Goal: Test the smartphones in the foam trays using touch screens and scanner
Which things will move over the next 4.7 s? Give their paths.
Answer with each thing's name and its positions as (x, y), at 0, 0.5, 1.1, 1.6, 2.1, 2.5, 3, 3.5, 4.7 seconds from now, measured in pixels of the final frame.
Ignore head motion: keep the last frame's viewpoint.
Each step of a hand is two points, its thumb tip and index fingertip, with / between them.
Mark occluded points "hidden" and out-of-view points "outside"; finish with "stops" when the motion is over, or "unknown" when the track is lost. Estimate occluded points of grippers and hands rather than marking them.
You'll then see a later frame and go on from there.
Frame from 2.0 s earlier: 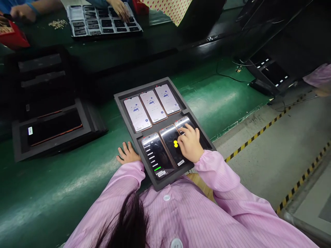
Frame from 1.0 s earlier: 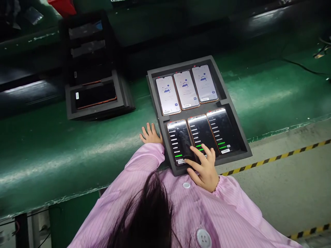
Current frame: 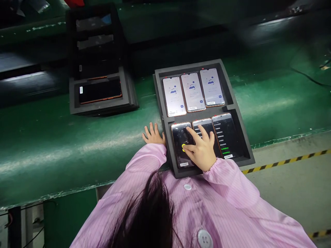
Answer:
right hand: (184, 147)/(183, 149) (202, 145)/(201, 147) (245, 144)/(252, 137) (222, 128)/(216, 118) (202, 118)/(200, 116) (190, 120)/(184, 116) (218, 109)/(215, 106) (209, 112)/(205, 108) (219, 104)/(213, 98)

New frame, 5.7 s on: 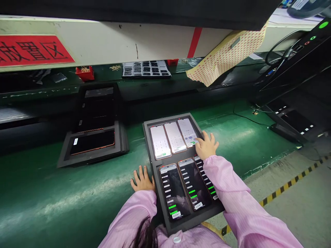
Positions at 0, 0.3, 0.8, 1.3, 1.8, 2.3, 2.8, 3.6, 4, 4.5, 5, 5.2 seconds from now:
right hand: (198, 144)/(193, 140) (196, 144)/(191, 139) (195, 146)/(188, 142) (194, 147)/(187, 142) (183, 151)/(177, 147) (185, 149)/(181, 146) (181, 150)/(175, 145) (180, 152)/(174, 148) (167, 159)/(160, 154) (166, 159)/(161, 154) (164, 157)/(159, 151) (167, 156)/(162, 151)

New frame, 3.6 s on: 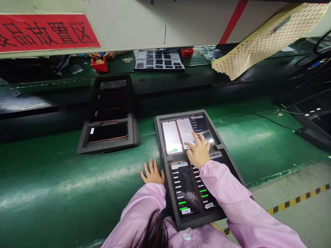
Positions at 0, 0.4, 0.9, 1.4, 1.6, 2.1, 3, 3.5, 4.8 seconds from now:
right hand: (192, 149)/(186, 145) (178, 155)/(171, 149) (177, 155)/(171, 149) (175, 153)/(170, 146) (178, 152)/(173, 147) (180, 152)/(176, 149) (206, 146)/(203, 142) (197, 148)/(194, 145) (173, 137)/(168, 130)

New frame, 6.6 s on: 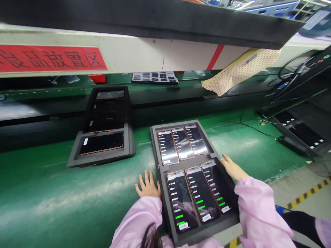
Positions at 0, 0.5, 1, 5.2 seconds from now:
left hand: (155, 181)/(150, 171) (154, 181)/(149, 171) (153, 181)/(149, 171) (263, 125)/(285, 110)
right hand: (220, 159)/(220, 155) (225, 170)/(220, 164) (207, 150)/(203, 143) outside

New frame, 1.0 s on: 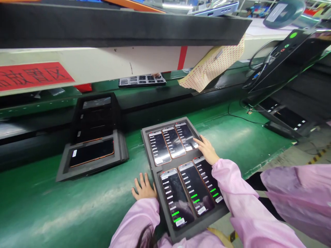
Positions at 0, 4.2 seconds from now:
left hand: (149, 183)/(145, 174) (239, 116)/(255, 99)
right hand: (198, 146)/(194, 140) outside

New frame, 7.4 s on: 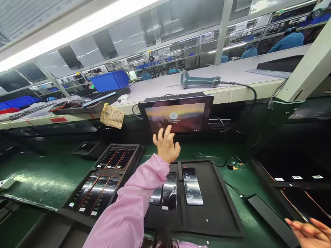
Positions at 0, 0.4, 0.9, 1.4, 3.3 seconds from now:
black touchscreen monitor: (176, 116) (176, 116) (176, 117) (179, 117) (173, 110)
left hand: (175, 142)/(172, 134) (173, 140)/(171, 132) (151, 109)/(153, 99) (153, 111)/(154, 101) unknown

